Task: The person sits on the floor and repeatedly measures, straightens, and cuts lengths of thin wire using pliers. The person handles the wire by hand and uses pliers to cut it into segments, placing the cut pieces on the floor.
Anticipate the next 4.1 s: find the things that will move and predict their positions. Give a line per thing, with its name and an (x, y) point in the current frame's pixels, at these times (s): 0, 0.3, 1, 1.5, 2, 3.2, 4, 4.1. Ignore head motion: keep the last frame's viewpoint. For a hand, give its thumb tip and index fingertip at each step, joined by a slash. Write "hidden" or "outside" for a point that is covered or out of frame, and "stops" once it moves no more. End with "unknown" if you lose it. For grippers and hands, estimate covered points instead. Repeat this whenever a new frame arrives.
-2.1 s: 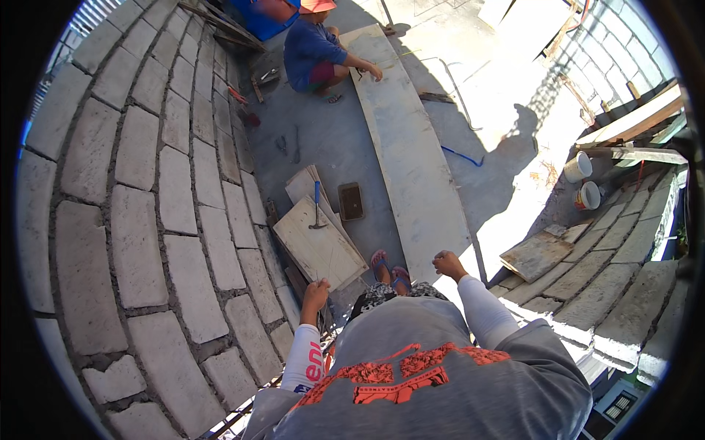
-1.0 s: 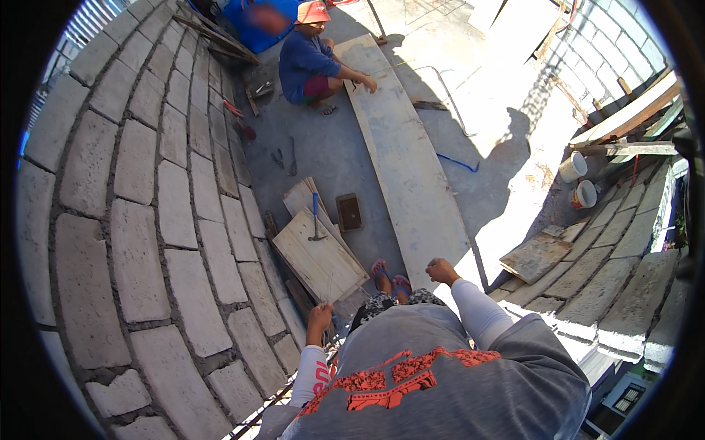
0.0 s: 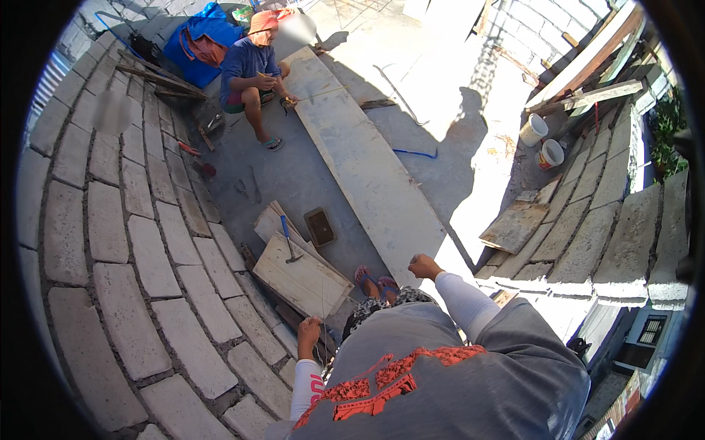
loose strands of thin wire: (323, 319) (337, 315) (311, 291) (321, 304) (328, 291) (441, 74) (448, 71) (450, 71)
left hand: (315, 316)/(319, 324) (319, 311)/(324, 318) (308, 276)/(310, 285) (318, 316)/(322, 323) (333, 294)/(331, 301) (447, 78)/(444, 87) (457, 66)/(457, 65) (459, 66)/(459, 65)
right hand: (412, 267)/(412, 268) (420, 272)/(421, 273) (425, 289)/(428, 286) (460, 307)/(459, 306) (472, 285)/(471, 285) (496, 63)/(494, 66) (432, 65)/(434, 65) (430, 69)/(432, 67)

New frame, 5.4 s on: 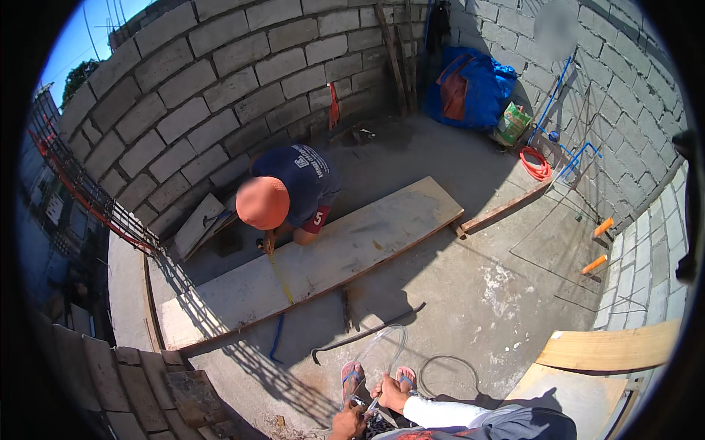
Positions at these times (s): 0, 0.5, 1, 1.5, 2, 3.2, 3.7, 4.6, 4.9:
coil of silver wire: (377, 361) (365, 390) (302, 415) outside outside (186, 375) (239, 358) (424, 191) (424, 180)
loose strands of thin wire: (358, 405) (346, 429) outside outside hidden hidden hidden (423, 201) (445, 181)
left hand: (377, 414)/(366, 407) (358, 426)/(341, 432) outside outside outside (174, 381)/(176, 389) (225, 355)/(222, 361) (420, 175)/(414, 189) (428, 157)/(426, 171)
right hand: (384, 372)/(380, 382) (379, 386)/(382, 387) (464, 348)/(465, 348) (251, 361)/(256, 361) (259, 336)/(266, 338) (230, 359)/(237, 363) outside (536, 287)/(535, 291) (539, 162)/(538, 165)

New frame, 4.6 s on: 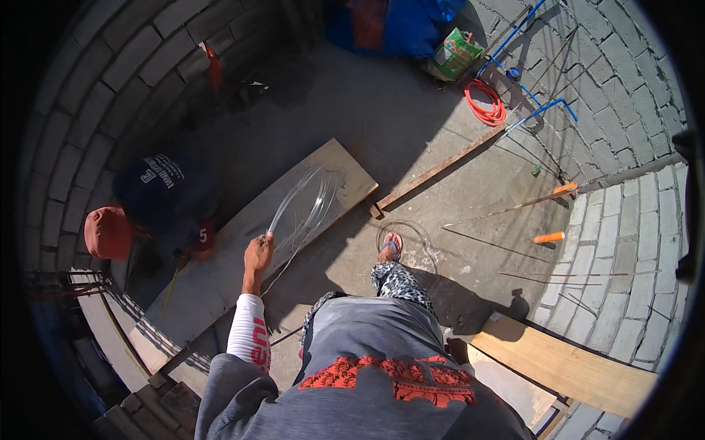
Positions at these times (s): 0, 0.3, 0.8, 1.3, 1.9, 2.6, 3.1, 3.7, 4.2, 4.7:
coil of silver wire: (302, 209) (299, 185) (295, 139) (303, 138) (289, 134) (275, 130) (305, 116) (349, 149) (349, 163) (346, 164)
black-handled pliers: hidden hidden hidden hidden (160, 157) (177, 153) (226, 86) (267, 137) (308, 151) (305, 147)
loose strands of thin wire: (278, 272) (305, 239) (309, 139) hidden hidden hidden hidden (366, 110) (341, 146) (359, 143)
left hand: (269, 232)/(267, 249) (279, 196)/(282, 215) (284, 129)/(289, 141) (296, 124)/(312, 131) (269, 120)/(272, 119) (255, 106)/(260, 98) (315, 97)/(326, 94) (348, 124)/(353, 122) (336, 125)/(338, 129) (347, 131)/(351, 131)
right hand: (449, 336)/(448, 338) (485, 158)/(483, 161) (442, 84)/(444, 87) (278, 29)/(278, 30) (179, 138)/(180, 139) (191, 153)/(195, 152) (228, 82)/(231, 79) (262, 127)/(261, 128) (294, 146)/(294, 150) (337, 143)/(343, 142)

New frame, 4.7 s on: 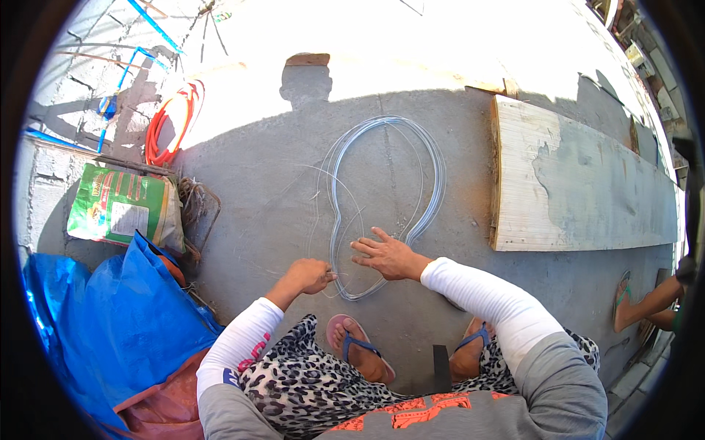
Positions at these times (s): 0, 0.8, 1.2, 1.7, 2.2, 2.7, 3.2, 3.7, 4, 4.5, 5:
loose strands of thin wire: (325, 236) (460, 279) (515, 296) (511, 327) (635, 295) hidden hidden hidden (621, 223) (653, 273) (615, 339)
left hand: (334, 280)/(324, 276) (365, 228)/(345, 214) (442, 186)/(419, 180) (423, 272)/(378, 254) (554, 276)/(443, 260) unknown
right hand: (376, 263)/(361, 257) (561, 294)/(563, 289) (553, 395)/(555, 374) (563, 355)/(562, 345) (633, 332)/(629, 325) unknown

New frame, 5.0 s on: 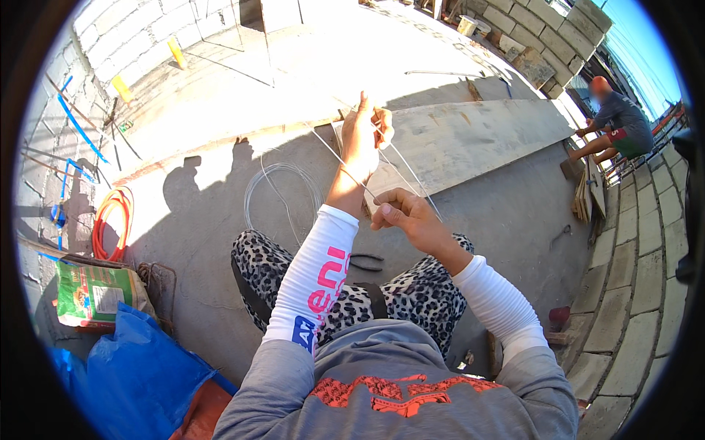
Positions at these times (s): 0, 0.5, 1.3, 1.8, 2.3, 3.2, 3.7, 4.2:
loose strands of thin wire: (386, 165) (404, 147) (345, 116) (388, 44) (218, 77) (355, 17) outside outside
left hand: (366, 94)/(379, 112) (346, 98)/(375, 111) (307, 122)/(309, 114) (123, 243)/(133, 245) (197, 198)/(202, 189) outside outside outside/(185, 3)
right hand: (382, 207)/(380, 202) (433, 174)/(428, 180) (379, 99)/(393, 125) (517, 23)/(515, 37) unknown

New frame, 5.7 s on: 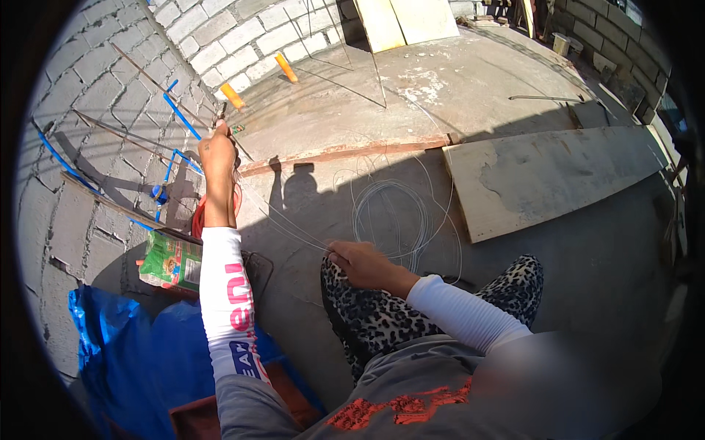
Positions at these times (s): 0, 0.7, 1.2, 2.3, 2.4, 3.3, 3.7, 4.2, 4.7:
loose strands of thin wire: (281, 222) (326, 275) (334, 322) (374, 333) (378, 342) (412, 336) (392, 275) (354, 190) (340, 214)
left hand: (222, 118)/(232, 134) (175, 217)/(181, 216) (210, 227)/(210, 229) (319, 325)/(292, 308) (341, 341)/(316, 321) (370, 335)/(349, 321) (299, 279)/(291, 281) (228, 216)/(222, 230) (286, 211)/(269, 231)
right hand: (326, 259)/(327, 251) (447, 299)/(458, 295) (443, 337)/(456, 331) (458, 323)/(472, 310) (446, 342)/(461, 330) (465, 336)/(475, 330) (471, 270)/(485, 269) (442, 199)/(442, 204) (389, 204)/(410, 229)

